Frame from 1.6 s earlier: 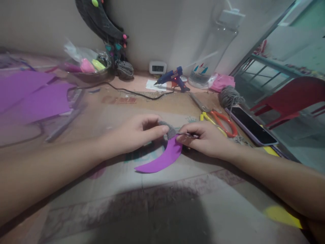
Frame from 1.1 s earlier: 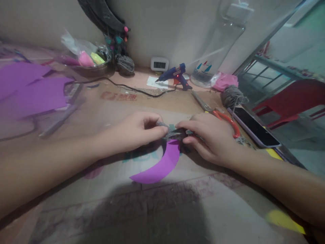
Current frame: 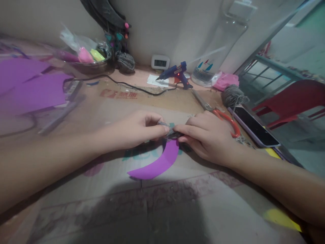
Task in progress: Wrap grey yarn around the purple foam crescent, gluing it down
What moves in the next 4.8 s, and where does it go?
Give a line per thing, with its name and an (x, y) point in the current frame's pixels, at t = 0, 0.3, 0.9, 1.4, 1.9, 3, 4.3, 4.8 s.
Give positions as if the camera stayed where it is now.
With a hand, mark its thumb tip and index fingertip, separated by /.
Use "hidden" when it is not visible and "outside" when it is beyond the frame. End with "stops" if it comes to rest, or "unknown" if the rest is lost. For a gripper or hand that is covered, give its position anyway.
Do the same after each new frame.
purple foam crescent partly wrapped in yarn: (168, 156) (167, 156) (169, 157) (168, 156) (169, 157) (167, 155) (169, 156) (174, 148)
small metal thread snips: (174, 135) (173, 135) (175, 135) (173, 134) (175, 135) (173, 135) (174, 135) (197, 129)
grey yarn strand: (170, 134) (169, 134) (170, 135) (170, 135) (170, 135) (170, 135) (171, 134) (171, 123)
left hand: (171, 130)/(161, 140) (170, 130)/(159, 139) (170, 129)/(161, 138) (170, 130)/(161, 139) (170, 130)/(161, 140) (170, 130)/(162, 139) (170, 129)/(161, 138) (170, 122)/(163, 131)
right hand: (178, 140)/(174, 131) (177, 138)/(174, 131) (179, 140)/(175, 131) (178, 140)/(175, 132) (179, 140)/(176, 132) (177, 140)/(176, 133) (178, 141)/(177, 133) (182, 132)/(186, 132)

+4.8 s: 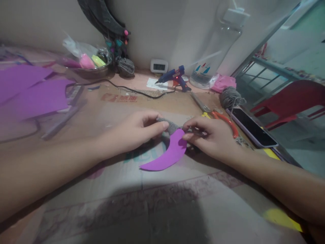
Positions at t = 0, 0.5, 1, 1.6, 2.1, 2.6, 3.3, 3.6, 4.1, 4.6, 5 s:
purple foam crescent partly wrapped in yarn: (174, 150) (173, 147) (173, 146) (169, 147) (170, 160) stops
small metal thread snips: (196, 131) (194, 134) (194, 132) (192, 135) (178, 138) (176, 139) stops
grey yarn strand: (171, 125) (169, 124) (170, 123) (170, 127) (170, 134) stops
left hand: (170, 125)/(163, 134) (172, 130)/(167, 138) (168, 127)/(164, 136) (169, 127)/(160, 139) (168, 131)/(158, 142) (170, 132)/(161, 143) stops
right hand: (182, 135)/(185, 134) (179, 136)/(182, 144) (180, 135)/(183, 144) (175, 139)/(183, 146) (181, 141)/(176, 131) (181, 141)/(176, 135) (181, 144)/(176, 135) stops

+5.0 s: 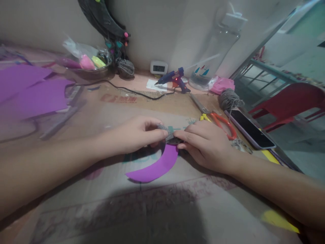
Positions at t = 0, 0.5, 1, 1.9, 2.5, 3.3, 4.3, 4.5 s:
purple foam crescent partly wrapped in yarn: (167, 159) (169, 161) (168, 161) (169, 159) (172, 153) (172, 147) (171, 138) (169, 136)
small metal thread snips: (174, 140) (175, 140) (174, 141) (177, 138) (182, 119) (185, 117) stops
grey yarn strand: (170, 138) (170, 138) (170, 138) (170, 137) (168, 133) (173, 128) (166, 121) (164, 117)
left hand: (169, 134)/(159, 145) (169, 136)/(161, 146) (169, 135)/(159, 144) (169, 135)/(160, 145) (170, 131)/(160, 141) (169, 126)/(164, 135) (163, 120)/(161, 122) (161, 115)/(158, 119)
right hand: (177, 145)/(174, 137) (180, 146)/(175, 137) (179, 147)/(175, 137) (183, 145)/(175, 133) (189, 117)/(182, 104) (184, 147)/(185, 147) (175, 89)/(177, 83) (176, 83)/(177, 80)

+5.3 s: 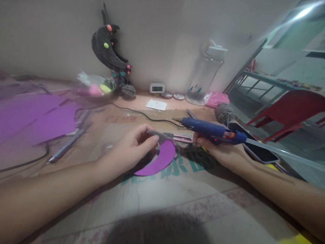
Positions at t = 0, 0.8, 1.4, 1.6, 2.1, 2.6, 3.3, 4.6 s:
blue hot glue gun: (213, 131) (206, 143) (205, 142) (205, 143) (205, 143) (200, 136) (172, 93) (170, 97)
grey yarn strand: (161, 137) (159, 135) (158, 136) (158, 136) (158, 136) (160, 135) (161, 140) (168, 140)
right hand: (197, 138)/(197, 140) (193, 151)/(200, 152) (192, 150)/(200, 149) (192, 149)/(200, 148) (192, 148)/(200, 149) (192, 141)/(195, 142) (170, 97)/(171, 99) (173, 143)/(175, 141)

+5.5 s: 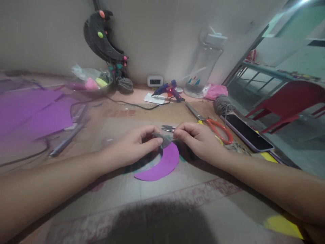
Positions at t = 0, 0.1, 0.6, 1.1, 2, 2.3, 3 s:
purple foam crescent partly wrapped in yarn: (169, 160) (169, 161) (171, 161) (169, 143) (176, 128) (175, 128) (176, 138)
grey yarn strand: (169, 140) (169, 141) (169, 141) (163, 128) (165, 155) (194, 152) (202, 149)
left hand: (162, 140)/(162, 144) (163, 141)/(162, 145) (164, 141)/(163, 144) (158, 131)/(156, 130) (156, 122)/(151, 133) (156, 122)/(151, 134) (160, 127)/(154, 134)
right hand: (174, 132)/(176, 142) (173, 132)/(176, 142) (173, 133)/(175, 142) (172, 145)/(174, 143) (181, 180)/(173, 180) (196, 119)/(191, 118) (168, 98)/(171, 93)

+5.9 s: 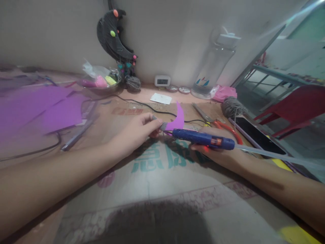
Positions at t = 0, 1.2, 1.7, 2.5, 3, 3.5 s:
purple foam crescent partly wrapped in yarn: (177, 122) (178, 122) (178, 122) (175, 131) (182, 126) (186, 134)
blue hot glue gun: (202, 139) hidden (205, 136) (205, 133) (226, 104) (217, 80)
left hand: (163, 121)/(156, 130) (164, 122)/(158, 131) (163, 122)/(157, 131) (167, 124)/(161, 133) (165, 121)/(160, 130) (168, 126)/(162, 133)

